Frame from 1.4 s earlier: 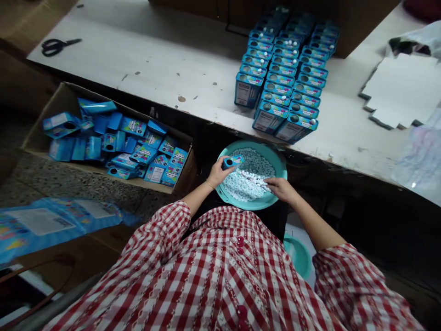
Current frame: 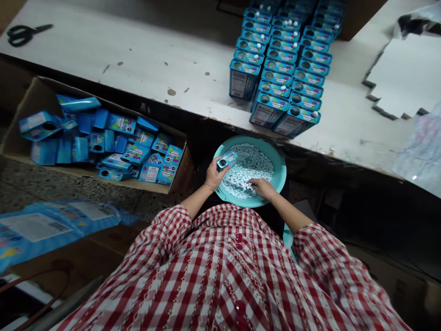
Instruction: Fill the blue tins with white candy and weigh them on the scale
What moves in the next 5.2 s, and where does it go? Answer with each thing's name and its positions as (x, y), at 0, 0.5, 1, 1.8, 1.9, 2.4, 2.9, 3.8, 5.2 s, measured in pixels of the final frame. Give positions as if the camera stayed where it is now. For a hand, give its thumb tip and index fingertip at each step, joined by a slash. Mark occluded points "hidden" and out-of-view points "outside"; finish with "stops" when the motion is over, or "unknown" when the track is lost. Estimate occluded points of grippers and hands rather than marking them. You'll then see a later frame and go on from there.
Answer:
blue candy tin: (226, 162) (235, 167) (234, 166) (234, 166) (236, 167) (234, 166) (230, 165) (236, 169) (235, 166)
narrow metal scoop: (245, 182) (247, 171) (260, 170) (253, 175) (249, 173) (259, 173) (241, 184) (247, 172) (257, 178)
left hand: (229, 168)/(223, 159) (234, 171)/(236, 161) (234, 171)/(233, 161) (235, 171)/(233, 160) (236, 172)/(235, 161) (234, 171)/(232, 161) (232, 170)/(227, 160) (235, 173)/(235, 164) (237, 170)/(235, 161)
right hand: (253, 186)/(248, 184) (259, 174)/(256, 176) (273, 174)/(269, 174) (264, 179)/(257, 177) (262, 177)/(256, 178) (273, 177)/(267, 176) (249, 186)/(244, 185) (259, 176)/(258, 177) (269, 182)/(264, 182)

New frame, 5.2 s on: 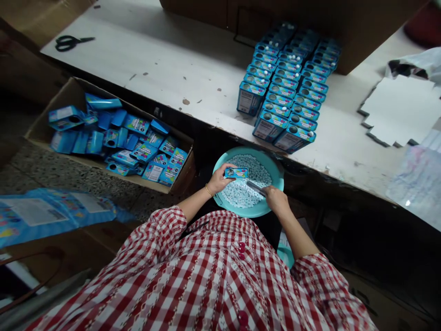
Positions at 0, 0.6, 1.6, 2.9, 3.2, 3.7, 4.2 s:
blue candy tin: (236, 173) (245, 112) (249, 105) stops
blue candy tin: (125, 158) (125, 158) (115, 157) (222, 169) (224, 166) (238, 176) (237, 175)
narrow metal scoop: (256, 188) (244, 191) (248, 192) (245, 181) (240, 193) (250, 182) (254, 181)
left hand: (237, 177)/(236, 168) (243, 118)/(240, 99) (129, 169)/(120, 163) (218, 176)/(213, 166) (222, 170)/(217, 161) (233, 180)/(239, 171) (234, 179)/(239, 172)
right hand: (267, 192)/(262, 193) (254, 195)/(249, 195) (256, 195)/(253, 195) (254, 190)/(249, 187) (246, 198)/(240, 195) (261, 188)/(253, 185) (268, 186)/(262, 186)

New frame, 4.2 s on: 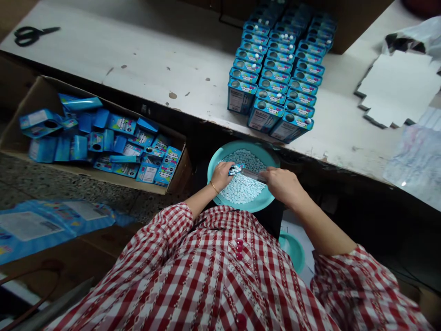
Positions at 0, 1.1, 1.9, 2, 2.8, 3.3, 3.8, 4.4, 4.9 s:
blue candy tin: (234, 170) (231, 171) (233, 171) (233, 170) (226, 164) (234, 170) (234, 173) (225, 169) (230, 173)
narrow metal scoop: (252, 175) (245, 180) (245, 176) (254, 176) (239, 192) (252, 180) (243, 174) (237, 189) (243, 179)
left hand: (232, 174)/(236, 166) (228, 176)/(231, 166) (232, 176)/(232, 167) (232, 174)/(232, 166) (229, 169)/(224, 162) (232, 175)/(233, 167) (230, 177)/(234, 169) (227, 173)/(223, 164) (229, 177)/(230, 168)
right hand: (267, 178)/(260, 179) (254, 185)/(248, 183) (261, 181)/(255, 182) (269, 182)/(261, 180) (248, 192)/(241, 191) (263, 184)/(254, 181) (250, 174)/(248, 177) (245, 190)/(240, 190) (255, 186)/(248, 183)

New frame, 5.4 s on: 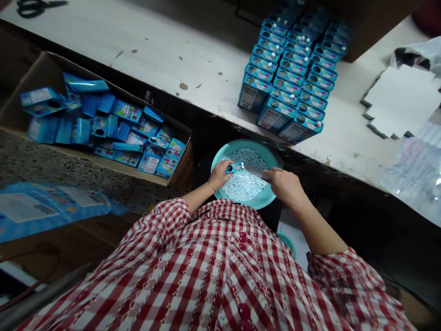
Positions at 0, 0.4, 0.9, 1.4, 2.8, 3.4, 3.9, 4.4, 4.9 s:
blue candy tin: (234, 167) (231, 165) (237, 171) (233, 160) (251, 100) stops
blue candy tin: hidden hidden hidden hidden (161, 144) (220, 167) (235, 167) (238, 171) (228, 165)
narrow metal scoop: (255, 171) (241, 189) (246, 174) (265, 176) (247, 184) (240, 189) (253, 183) (244, 185) (238, 187)
left hand: (232, 172)/(234, 164) (230, 170)/(230, 161) (232, 175)/(236, 166) (230, 165)/(234, 156) (158, 147)/(157, 139) (220, 168)/(215, 161) (232, 173)/(236, 163) (235, 174)/(239, 165) (230, 171)/(228, 161)
right hand: (270, 178)/(262, 175) (250, 189)/(243, 189) (256, 179)/(253, 179) (281, 183)/(272, 176) (255, 185)/(252, 185) (247, 192)/(241, 192) (263, 189)/(254, 190) unknown

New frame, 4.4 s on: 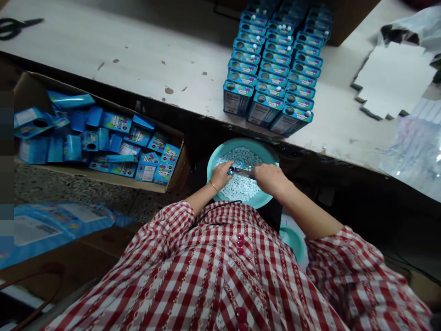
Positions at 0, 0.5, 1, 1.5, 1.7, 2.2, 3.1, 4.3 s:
blue candy tin: (235, 170) (224, 165) (230, 169) (231, 168) (227, 166) (226, 166) (227, 166) (233, 170)
narrow metal scoop: (243, 183) (237, 186) (247, 180) (250, 174) (248, 171) (243, 188) (250, 174) (240, 177)
left hand: (232, 173)/(235, 164) (226, 171)/(224, 161) (228, 175)/(231, 163) (230, 173)/(231, 163) (228, 171)/(226, 160) (227, 171)/(225, 161) (228, 172)/(226, 161) (228, 176)/(231, 165)

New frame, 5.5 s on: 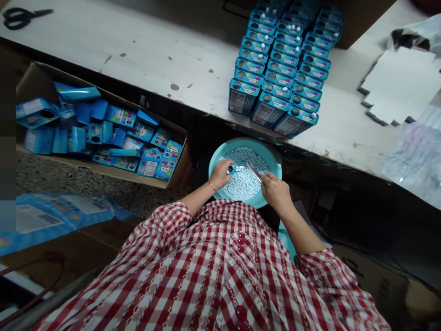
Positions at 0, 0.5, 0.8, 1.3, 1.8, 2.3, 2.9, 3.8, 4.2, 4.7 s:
blue candy tin: (235, 169) (229, 158) (238, 108) (244, 103) stops
blue candy tin: (123, 153) (123, 153) (123, 153) (123, 153) (123, 153) (120, 159) (219, 174) (223, 179) (238, 174) (234, 171)
narrow metal scoop: (254, 171) (255, 177) (255, 179) (248, 179) (253, 174) (249, 177) (237, 187) (247, 178) (253, 172) (259, 171)
left hand: (231, 173)/(236, 165) (226, 164)/(229, 154) (236, 118)/(235, 97) (239, 114)/(232, 88) (164, 154)/(157, 147) (132, 153)/(129, 146) (214, 174)/(209, 163) (225, 198)/(226, 167) (239, 185)/(239, 160) (238, 183)/(231, 159)
right hand: (263, 182)/(258, 176) (264, 184)/(259, 182) (265, 186)/(259, 183) (257, 186)/(250, 182) (261, 179)/(258, 175) (257, 183)/(256, 181) (243, 190)/(237, 189) unknown

